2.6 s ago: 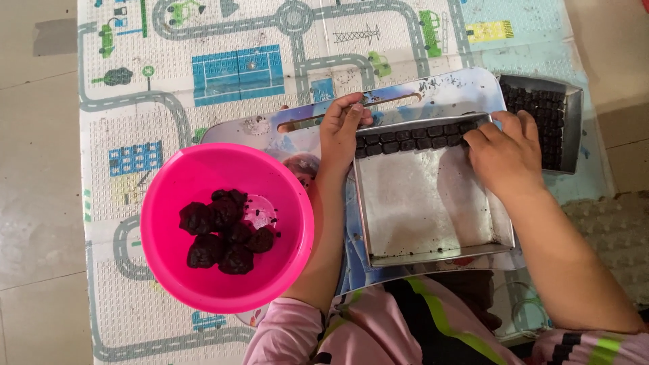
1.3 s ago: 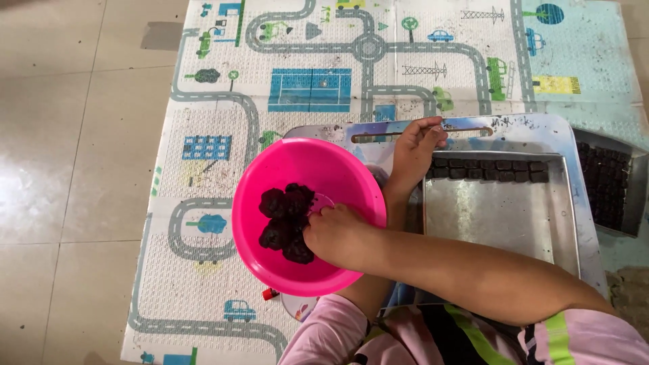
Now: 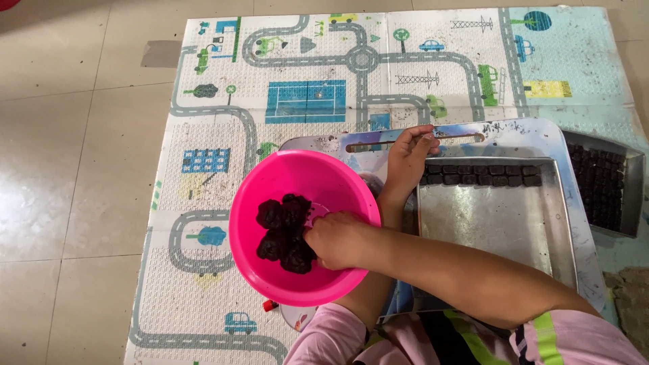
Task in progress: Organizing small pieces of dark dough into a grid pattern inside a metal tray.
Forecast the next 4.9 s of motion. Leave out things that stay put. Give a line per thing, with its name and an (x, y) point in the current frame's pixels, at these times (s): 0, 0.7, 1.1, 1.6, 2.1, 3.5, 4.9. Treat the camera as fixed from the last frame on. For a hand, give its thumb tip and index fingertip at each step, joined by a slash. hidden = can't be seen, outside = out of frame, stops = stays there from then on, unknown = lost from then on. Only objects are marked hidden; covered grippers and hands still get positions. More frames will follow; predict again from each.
right hand: (322, 252)/(326, 245) (326, 264)/(325, 244) (325, 259)/(327, 247) (326, 253)/(327, 243) (327, 258)/(331, 244) (316, 256)/(322, 251) (311, 253)/(316, 259)

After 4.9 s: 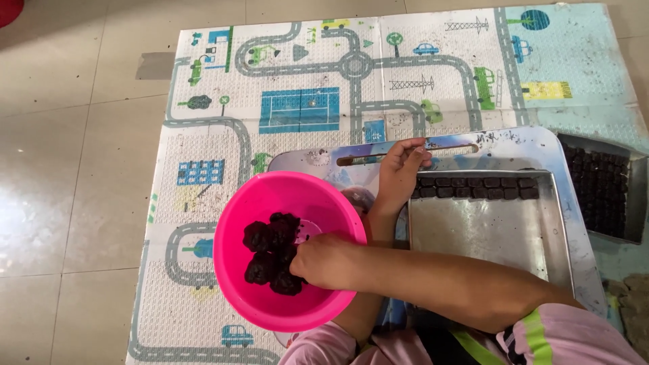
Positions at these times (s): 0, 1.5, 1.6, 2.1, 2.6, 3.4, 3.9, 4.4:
small dark dough piece: hidden hidden hidden (446, 151) (448, 160) hidden hidden (460, 165)
left hand: (419, 148)/(423, 140) (425, 149)/(429, 139) (421, 149)/(425, 139) (415, 146)/(418, 138) (430, 161)/(430, 149) (422, 154)/(430, 146) stops
right hand: (307, 269)/(312, 275) (441, 172)/(440, 166) (446, 162)/(444, 157) (452, 144)/(447, 141) (460, 158)/(451, 149) (441, 212)/(448, 213) (444, 214)/(438, 213) (471, 167)/(461, 156)

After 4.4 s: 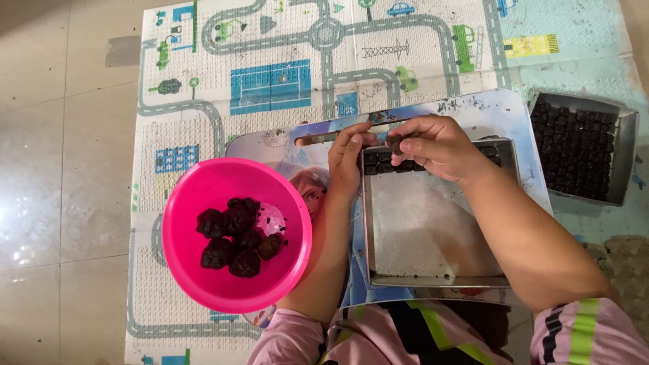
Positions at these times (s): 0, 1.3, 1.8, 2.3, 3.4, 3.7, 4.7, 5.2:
small dark dough piece: (396, 145) (388, 133) (389, 136) (387, 136) (387, 142) (386, 144) (517, 178) (579, 193)
blue cartoon-print lap table: (379, 208) (379, 208) (379, 208) (379, 208) (379, 208) (379, 208) (379, 208) (395, 218)
left hand: (356, 134)/(367, 123) (394, 155)/(377, 124) (388, 149)/(381, 130) (381, 144)/(379, 130) (386, 144)/(379, 126) (386, 147)/(377, 127) outside/(90, 364) (212, 272)/(213, 258)
right hand: (406, 146)/(397, 135) (399, 134)/(395, 123) (396, 136)/(390, 125) (391, 144)/(388, 126) (393, 147)/(388, 134) (392, 150)/(384, 130) (639, 174)/(640, 169) (579, 192)/(583, 187)

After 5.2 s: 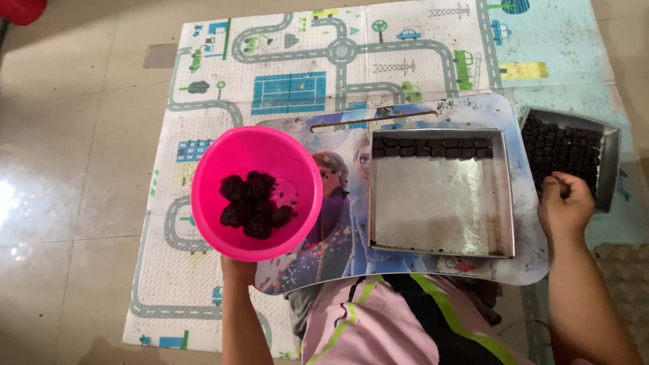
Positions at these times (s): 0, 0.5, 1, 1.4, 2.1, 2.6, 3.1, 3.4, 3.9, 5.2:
small dark dough piece: (551, 182) (570, 176) (593, 169) (392, 150) (384, 163) (383, 182) (394, 149) stops
square metal tray with two rows of dough: (440, 192) (440, 192) (440, 192) (440, 192) (444, 197) (441, 203) (431, 202) (436, 200) stops
blue cartoon-print lap table: (388, 191) (384, 192) (391, 168) stops
left hand: (218, 238)/(219, 228) (223, 249)/(223, 240) (151, 258)/(142, 255) (393, 186)/(387, 168) (372, 173)/(375, 147) (371, 163)/(376, 140) (360, 131)/(375, 122) (386, 143)/(390, 136) (386, 137)/(390, 136) (382, 139)/(386, 141)
right hand: (551, 181)/(554, 177) (542, 188)/(540, 185) (582, 172)/(596, 160) (393, 155)/(390, 141) (380, 169)/(377, 156) (373, 185)/(367, 172) (383, 151)/(381, 139) (382, 146)/(383, 134) (388, 145)/(383, 128) (384, 147)/(381, 136)

